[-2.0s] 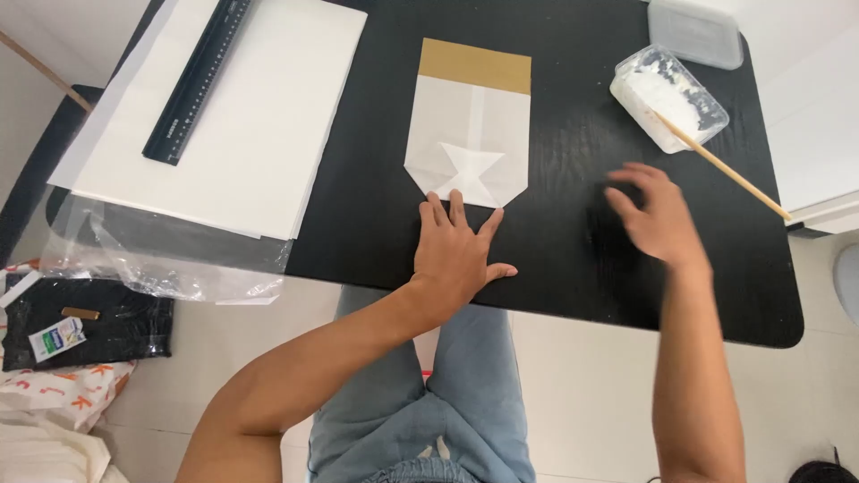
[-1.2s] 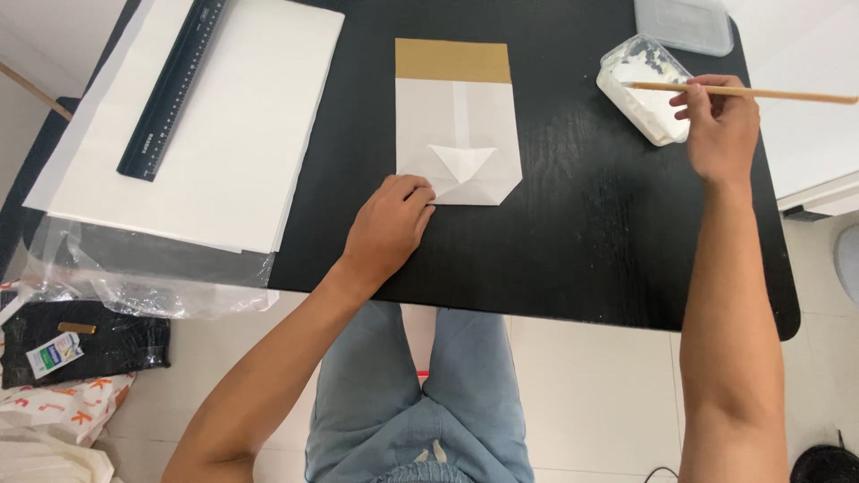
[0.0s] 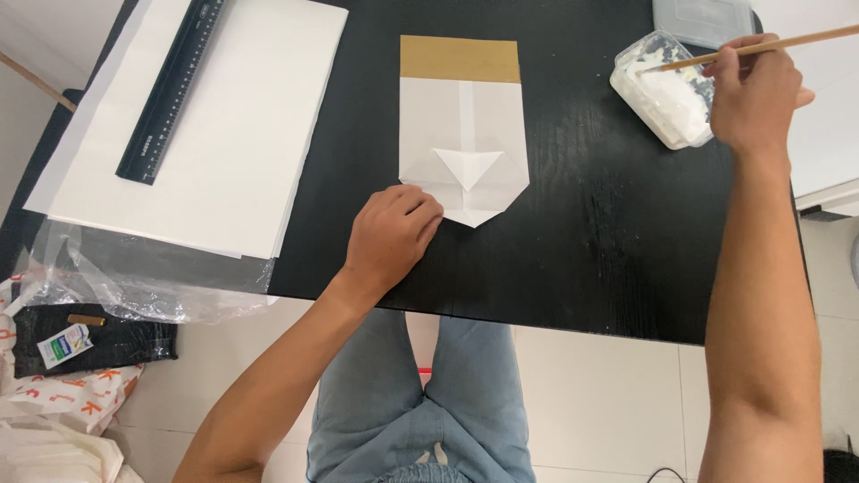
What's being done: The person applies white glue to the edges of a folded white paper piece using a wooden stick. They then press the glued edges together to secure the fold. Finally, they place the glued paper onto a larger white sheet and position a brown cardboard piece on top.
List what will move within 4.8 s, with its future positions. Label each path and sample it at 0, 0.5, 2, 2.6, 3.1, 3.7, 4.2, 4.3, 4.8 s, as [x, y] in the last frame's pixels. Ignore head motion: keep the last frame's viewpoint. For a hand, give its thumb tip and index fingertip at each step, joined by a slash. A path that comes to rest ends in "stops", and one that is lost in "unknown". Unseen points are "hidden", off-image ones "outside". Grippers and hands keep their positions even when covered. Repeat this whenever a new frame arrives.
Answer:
long wooden glue brush: [760, 48] [766, 121] [628, 268] [632, 270] [629, 273] [619, 197] [597, 199] [597, 206] [608, 232]
left hand: [436, 209]/[433, 217] [437, 213]/[434, 222] [442, 224]/[441, 224] [442, 224]/[441, 222] [441, 224]/[439, 222] [438, 226]/[435, 186] [442, 222]/[437, 178] [443, 222]/[437, 180] [443, 220]/[437, 185]
right hand: [730, 52]/[716, 67] [783, 118]/[771, 122] [612, 259]/[603, 256] [613, 258]/[606, 256] [609, 262]/[602, 258] [575, 187]/[562, 197] [541, 192]/[532, 200] [538, 195]/[531, 201] [549, 223]/[543, 225]

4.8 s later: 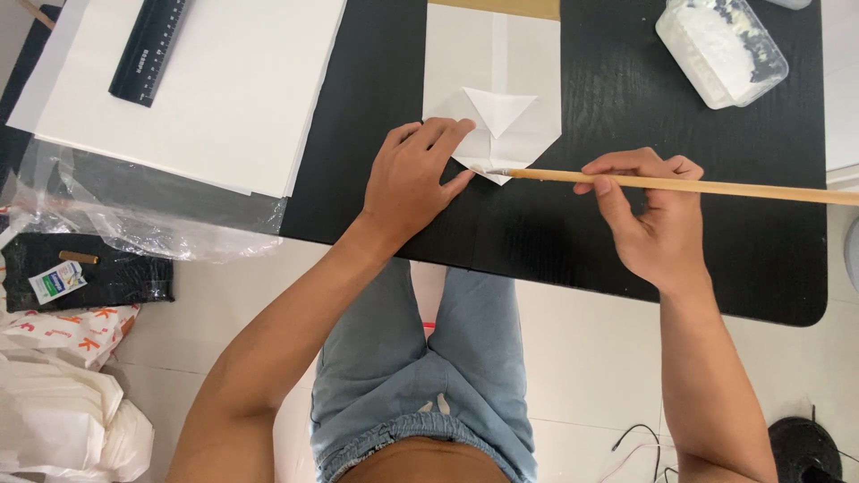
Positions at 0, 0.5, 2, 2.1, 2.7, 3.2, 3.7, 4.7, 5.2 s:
long wooden glue brush: [666, 184] [642, 157] [842, 80] [842, 71] [786, 103] [680, 138] [673, 152] [676, 228] [668, 242]
right hand: [595, 173]/[587, 175] [571, 151]/[564, 153] outside/[853, 80] [851, 65]/[845, 68] [816, 92]/[798, 98] [640, 132]/[625, 152] [626, 146]/[614, 154] [643, 213]/[638, 208] [634, 224]/[628, 221]

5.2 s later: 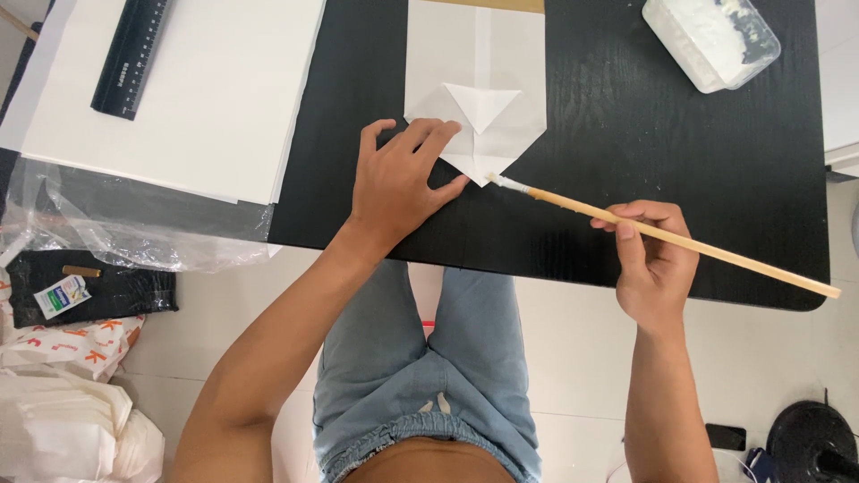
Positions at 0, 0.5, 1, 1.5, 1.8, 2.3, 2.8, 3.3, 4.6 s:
long wooden glue brush: [658, 233] [662, 235] [663, 171] [723, 78] [826, 5] outside [715, 68] [635, 83] [625, 85]
left hand: [464, 174]/[459, 125] [464, 169]/[453, 131] [461, 170]/[450, 128] [450, 163]/[448, 124] [448, 160]/[447, 122] [448, 158]/[445, 122] [441, 167]/[441, 122] [444, 168]/[436, 117] [447, 162]/[432, 115]
right hand: [622, 216]/[617, 213] [625, 221]/[619, 212] [617, 162]/[615, 159] [706, 63]/[695, 79] outside outside [710, 52]/[680, 74] [581, 88]/[568, 101] [583, 92]/[567, 106]

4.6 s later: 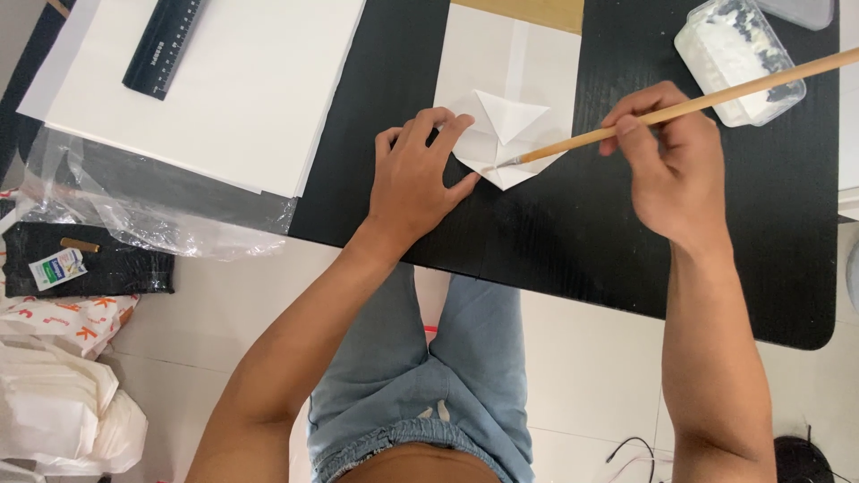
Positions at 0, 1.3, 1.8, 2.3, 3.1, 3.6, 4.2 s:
long wooden glue brush: [668, 113] [650, 118] [659, 126] [675, 139] [665, 117] [655, 110] [658, 100]
right hand: [625, 116]/[606, 127] [584, 123]/[571, 130] [586, 132]/[575, 137] [620, 140]/[604, 150] [598, 120]/[578, 124] [595, 111]/[585, 119] [598, 100]/[583, 113]

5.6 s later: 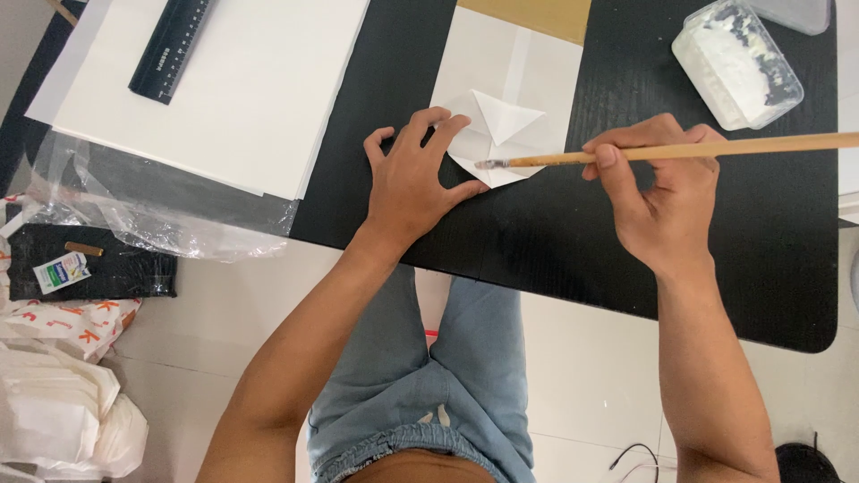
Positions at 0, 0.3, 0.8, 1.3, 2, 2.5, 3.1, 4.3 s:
long wooden glue brush: [668, 152] [688, 179] [681, 251] [662, 261] [679, 160] [651, 124] [665, 115] [670, 130]
right hand: [600, 141]/[587, 153] [624, 164]/[610, 179] [604, 212]/[596, 219] [598, 222]/[587, 224] [624, 146]/[604, 151] [585, 117]/[568, 137] [604, 106]/[582, 124] [601, 124]/[587, 135]

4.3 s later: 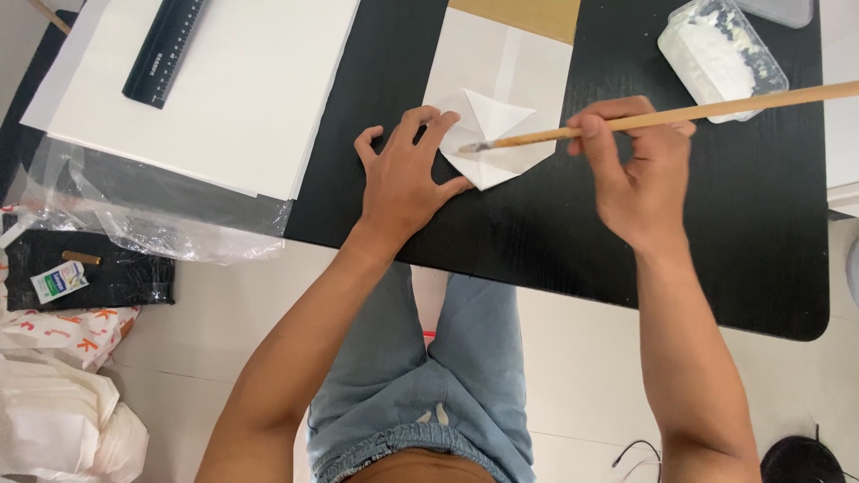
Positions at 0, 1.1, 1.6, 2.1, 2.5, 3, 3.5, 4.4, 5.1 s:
long wooden glue brush: [652, 119] [691, 237] [637, 271] [782, 238] [733, 218] [733, 222] outside outside [813, 141]
right hand: [585, 115]/[572, 127] [622, 204]/[617, 202] [605, 241]/[592, 236] [763, 215]/[763, 210] [723, 205]/[720, 198] [730, 210]/[726, 201] outside [837, 63]/[833, 63] [819, 129]/[800, 141]

